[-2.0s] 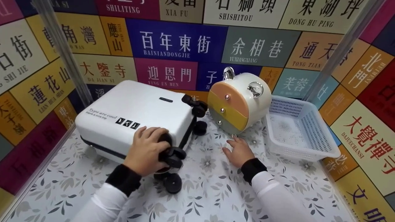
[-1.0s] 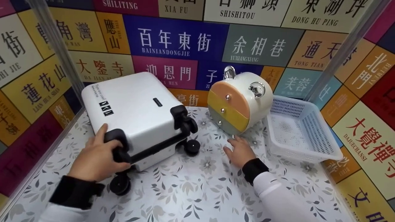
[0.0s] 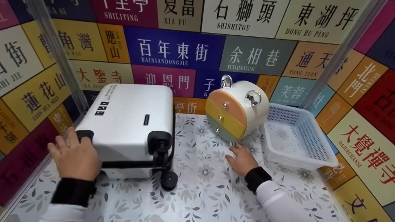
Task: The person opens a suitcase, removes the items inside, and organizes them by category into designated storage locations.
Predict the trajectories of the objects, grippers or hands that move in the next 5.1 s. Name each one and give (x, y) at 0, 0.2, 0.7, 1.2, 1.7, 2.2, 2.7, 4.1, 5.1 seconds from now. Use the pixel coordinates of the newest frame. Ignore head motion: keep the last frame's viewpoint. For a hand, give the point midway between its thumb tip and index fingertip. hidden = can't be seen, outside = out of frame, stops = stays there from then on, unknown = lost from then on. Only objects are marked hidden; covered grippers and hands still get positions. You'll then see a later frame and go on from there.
small white wheeled suitcase: (130, 127) (128, 126) (128, 126) (130, 127) (151, 125) (156, 124) (155, 124) (149, 120) (158, 124)
right hand: (231, 149) (230, 150) (227, 151) (228, 151) (224, 152) (209, 153) (197, 154) (197, 151) (207, 149)

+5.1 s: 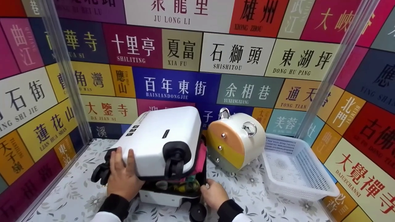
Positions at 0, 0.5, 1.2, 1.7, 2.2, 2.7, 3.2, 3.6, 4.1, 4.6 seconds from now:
small white wheeled suitcase: (159, 154) (155, 151) (140, 154) (133, 154) (129, 158) (127, 162) (127, 166) (128, 168) (127, 168) (129, 165)
left hand: (142, 160) (135, 155) (111, 153) (96, 159) (86, 170) (91, 176) (84, 182) (83, 183) (84, 168) (116, 155)
right hand: (207, 180) (209, 179) (211, 180) (211, 184) (211, 183) (212, 184) (212, 182) (212, 182) (224, 177) (278, 174)

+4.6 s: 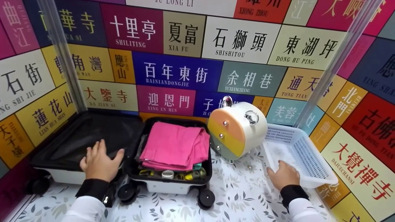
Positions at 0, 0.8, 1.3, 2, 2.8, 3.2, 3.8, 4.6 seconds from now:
white plastic basket: (296, 155) (303, 170) (304, 173) stops
folded pink garment: (175, 146) (175, 146) (175, 146) (177, 145) (178, 143) (179, 143) (181, 135) (189, 141)
left hand: (117, 141) (138, 139) (149, 142) (158, 149) (162, 145) (163, 146) (170, 139) (171, 141)
right hand: (276, 161) (285, 189) (267, 175) (203, 147) (200, 143) (189, 144) (187, 140) (202, 145)

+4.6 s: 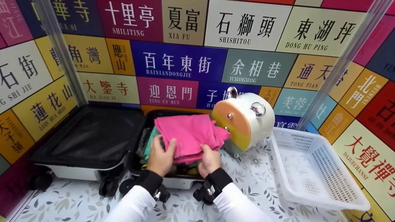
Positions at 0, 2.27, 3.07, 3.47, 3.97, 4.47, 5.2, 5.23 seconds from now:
folded pink garment: (191, 136) (316, 173) stops
green and white tie-dye garment: (151, 142) (180, 143) (179, 141) (180, 142) (182, 143) (184, 144) (187, 139) (187, 138)
left hand: (173, 135) (161, 145) (160, 146) (160, 143) (168, 141) (175, 142) (176, 145) (177, 145)
right hand: (205, 140) (306, 153) (207, 145) (206, 147) (207, 140) (196, 144) (196, 150) (197, 149)

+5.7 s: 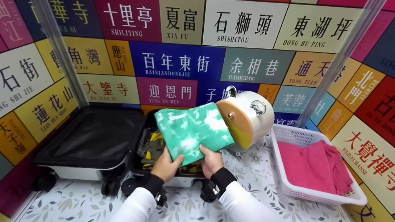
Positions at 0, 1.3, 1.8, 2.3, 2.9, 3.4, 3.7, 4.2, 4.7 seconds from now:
green and white tie-dye garment: (193, 131) (355, 100) hidden hidden (317, 163) (315, 163) (315, 163) (313, 165) (320, 168)
left hand: (182, 144) (192, 150) (192, 150) (193, 150) (193, 150) (192, 150) (192, 149) (182, 149) (170, 152)
right hand: (204, 139) (364, 118) unknown

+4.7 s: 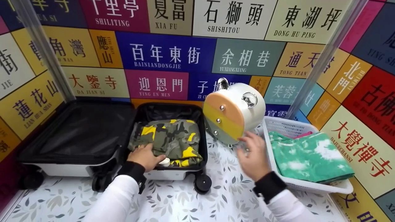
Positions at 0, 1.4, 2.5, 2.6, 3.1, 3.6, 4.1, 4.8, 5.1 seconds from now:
right hand: (241, 140) (186, 147) (188, 147) (188, 147) (188, 145) (189, 144) (189, 146) (189, 145) (191, 140)

